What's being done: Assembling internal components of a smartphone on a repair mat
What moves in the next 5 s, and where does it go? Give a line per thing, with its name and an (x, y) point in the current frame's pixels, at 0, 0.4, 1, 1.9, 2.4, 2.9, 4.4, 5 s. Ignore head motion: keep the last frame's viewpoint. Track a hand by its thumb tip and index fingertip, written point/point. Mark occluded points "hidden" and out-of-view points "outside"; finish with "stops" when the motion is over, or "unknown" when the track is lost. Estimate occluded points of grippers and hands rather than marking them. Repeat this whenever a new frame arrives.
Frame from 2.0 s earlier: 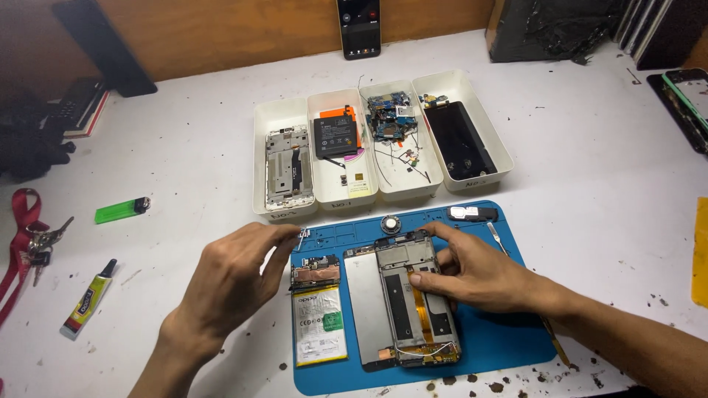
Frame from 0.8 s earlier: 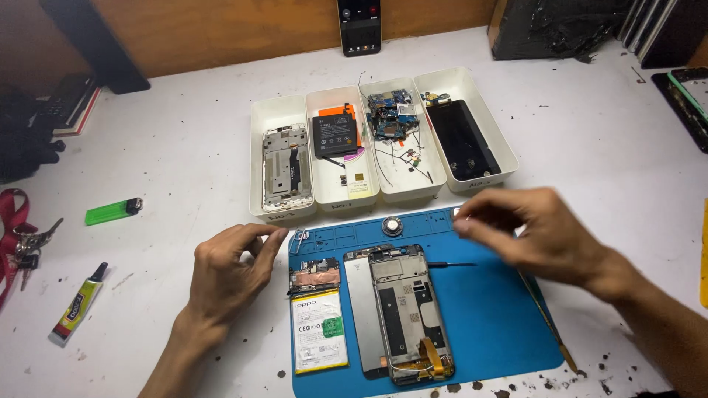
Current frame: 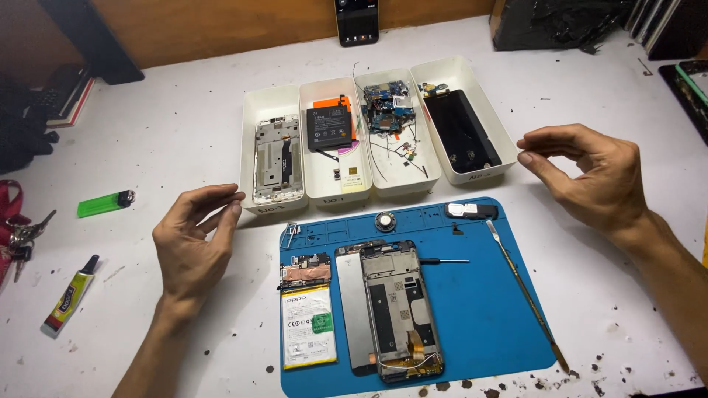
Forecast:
motherboard with copper shield: (305, 271) (305, 271) (305, 271) (305, 271) (305, 271) (305, 270) (287, 254) (304, 255)
small black screwdriver: (440, 261) (440, 261) (440, 261) (440, 261) (438, 259) (440, 265) (444, 263) (457, 260)
left hand: (239, 207)/(230, 190) (229, 217)/(227, 206) outside/(411, 358) (361, 360)/(370, 334) (278, 235)/(272, 229) (312, 282)/(312, 255) (283, 253)/(287, 215) (297, 260)/(295, 221)
right hand: (521, 159)/(527, 138) (509, 179)/(512, 165) (437, 396)/(400, 364) (457, 317)/(450, 303) (462, 277)/(445, 259) (461, 276)/(455, 265) (458, 273)/(448, 252) (460, 270)/(457, 253)

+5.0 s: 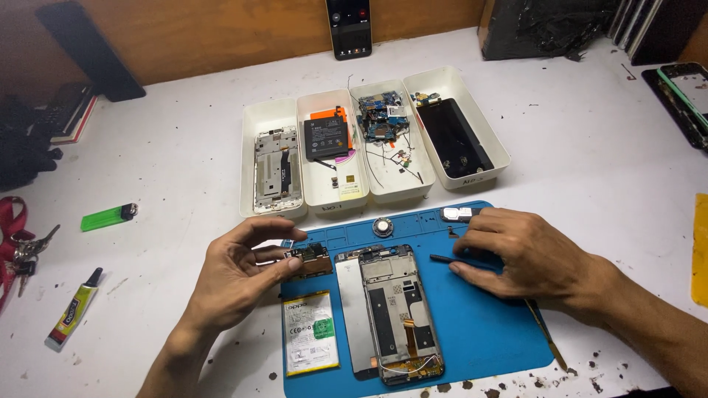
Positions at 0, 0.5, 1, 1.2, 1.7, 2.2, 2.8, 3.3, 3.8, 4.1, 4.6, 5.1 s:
motherboard with copper shield: (304, 261) (312, 261) (373, 268) (386, 259) (457, 175) (428, 206) (376, 257) (367, 247) (366, 248) (367, 248) (367, 247) (371, 251)
black loudspeaker module: (465, 213) (465, 213) (465, 213) (465, 213) (465, 213) (465, 213) (465, 213) (465, 212) (470, 188) (465, 190) (457, 203) (457, 217)
left hand: (297, 266)/(294, 228) (304, 265)/(296, 225) (374, 274)/(364, 232) (360, 276)/(355, 231) (262, 202)/(281, 208) (280, 213)/(285, 203) (354, 266)/(355, 251) (344, 257)/(345, 244) (345, 256)/(344, 244) (346, 257)/(345, 244) (346, 258)/(342, 238) (351, 262)/(347, 243)
right hand: (457, 272)/(454, 254) (455, 253)/(450, 233) (391, 274)/(377, 253) (409, 256)/(397, 238) (478, 172)/(472, 157) (452, 210)/(445, 189) (449, 237)/(431, 210) (471, 226)/(453, 192) (480, 195)/(465, 172) (477, 196)/(463, 172) (475, 206)/(455, 180) (470, 218)/(450, 193)

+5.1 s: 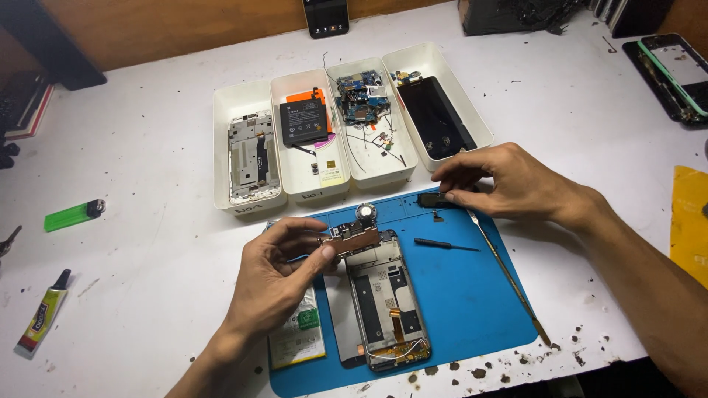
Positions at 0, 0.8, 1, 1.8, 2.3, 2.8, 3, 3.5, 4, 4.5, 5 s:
motherboard with copper shield: (354, 239) (358, 253) (359, 254) (350, 255) (331, 258) (344, 261) (347, 264) (347, 265) (317, 272) (307, 277) (306, 274)
black loudspeaker module: (440, 200) (439, 201) (439, 201) (430, 225) (425, 287) (400, 350) (393, 355) (389, 360) (397, 355) (429, 352) (388, 358)
left hand: (333, 251)/(329, 232) (340, 264)/(343, 239) (340, 265)/(344, 241) (331, 264)/(339, 235) (309, 270)/(319, 235) (323, 274)/(333, 244) (327, 277)/(336, 246) (328, 278)/(335, 248) (293, 280)/(309, 249) (279, 282)/(305, 263) (292, 292)/(303, 254)
right hand: (454, 201)/(433, 176) (445, 209)/(426, 182) (441, 208)/(424, 185) (438, 208)/(417, 174) (461, 275)/(443, 268) (437, 357)/(422, 324) (430, 368)/(415, 332) (428, 371)/(413, 335) (434, 358)/(424, 325) (467, 349)/(454, 318) (425, 366)/(417, 332)

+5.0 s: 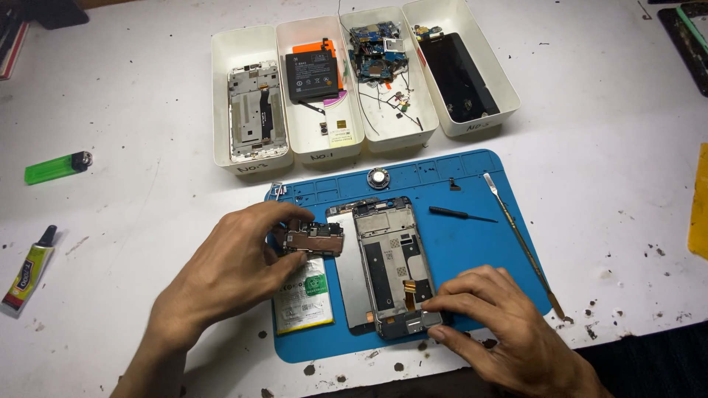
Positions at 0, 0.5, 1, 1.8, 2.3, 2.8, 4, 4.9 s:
left hand: (300, 256)/(312, 217) (306, 252)/(311, 217) (309, 261)/(309, 203) (396, 343)/(395, 324) (393, 347)/(393, 326) (392, 348)/(392, 328) (391, 348)/(391, 330) (385, 349)/(382, 331)

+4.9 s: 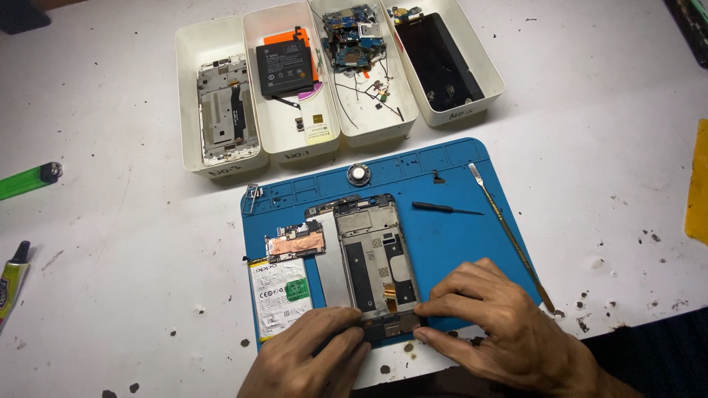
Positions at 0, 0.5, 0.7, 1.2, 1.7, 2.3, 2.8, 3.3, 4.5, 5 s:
left hand: (369, 352)/(364, 334) (369, 347)/(365, 317) (367, 347)/(367, 318) (364, 350)/(363, 317) (386, 352)/(383, 305) (365, 331)/(366, 308) (357, 348)/(361, 320) (364, 356)/(368, 334) (369, 357)/(377, 333) (370, 362)/(378, 336)
right hand: (417, 338)/(416, 313) (415, 340)/(409, 307) (418, 342)/(414, 312) (439, 333)/(434, 303) (414, 333)/(391, 286) (416, 343)/(409, 286) (413, 349)/(404, 278) (409, 348)/(406, 270) (416, 338)/(412, 313) (420, 341)/(412, 312)

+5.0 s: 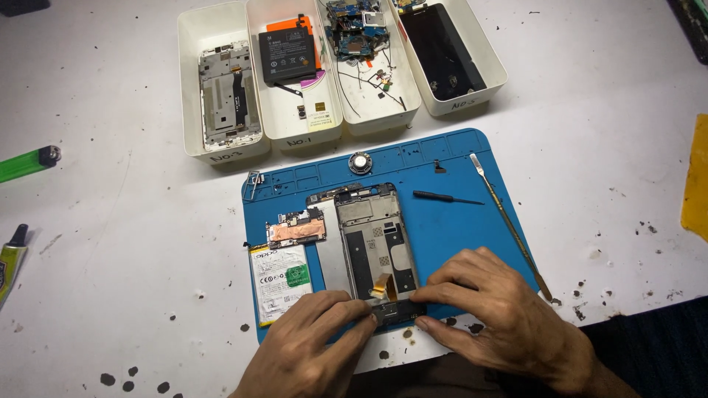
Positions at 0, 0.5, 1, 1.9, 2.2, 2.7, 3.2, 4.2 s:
phone mid-frame with orange flex cable: (376, 255) (381, 257) (381, 258) (380, 265) (380, 261) (387, 257) (386, 237) (370, 142)
black loudspeaker module: (393, 313) (394, 316) (396, 317) (387, 321) (388, 316) (393, 308) (398, 306) (375, 226)
left hand: (370, 346)/(378, 321) (371, 345)/(376, 321) (375, 344)/(378, 320) (370, 334)/(368, 323) (373, 338)/(372, 317) (368, 323)/(377, 313) (369, 331)/(381, 315) (358, 229)/(362, 204)
right hand: (419, 326)/(412, 297) (422, 328)/(415, 301) (427, 328)/(413, 299) (418, 339)/(411, 321) (419, 334)/(413, 316) (428, 330)/(419, 312) (420, 305)/(424, 216) (404, 226)/(384, 196)

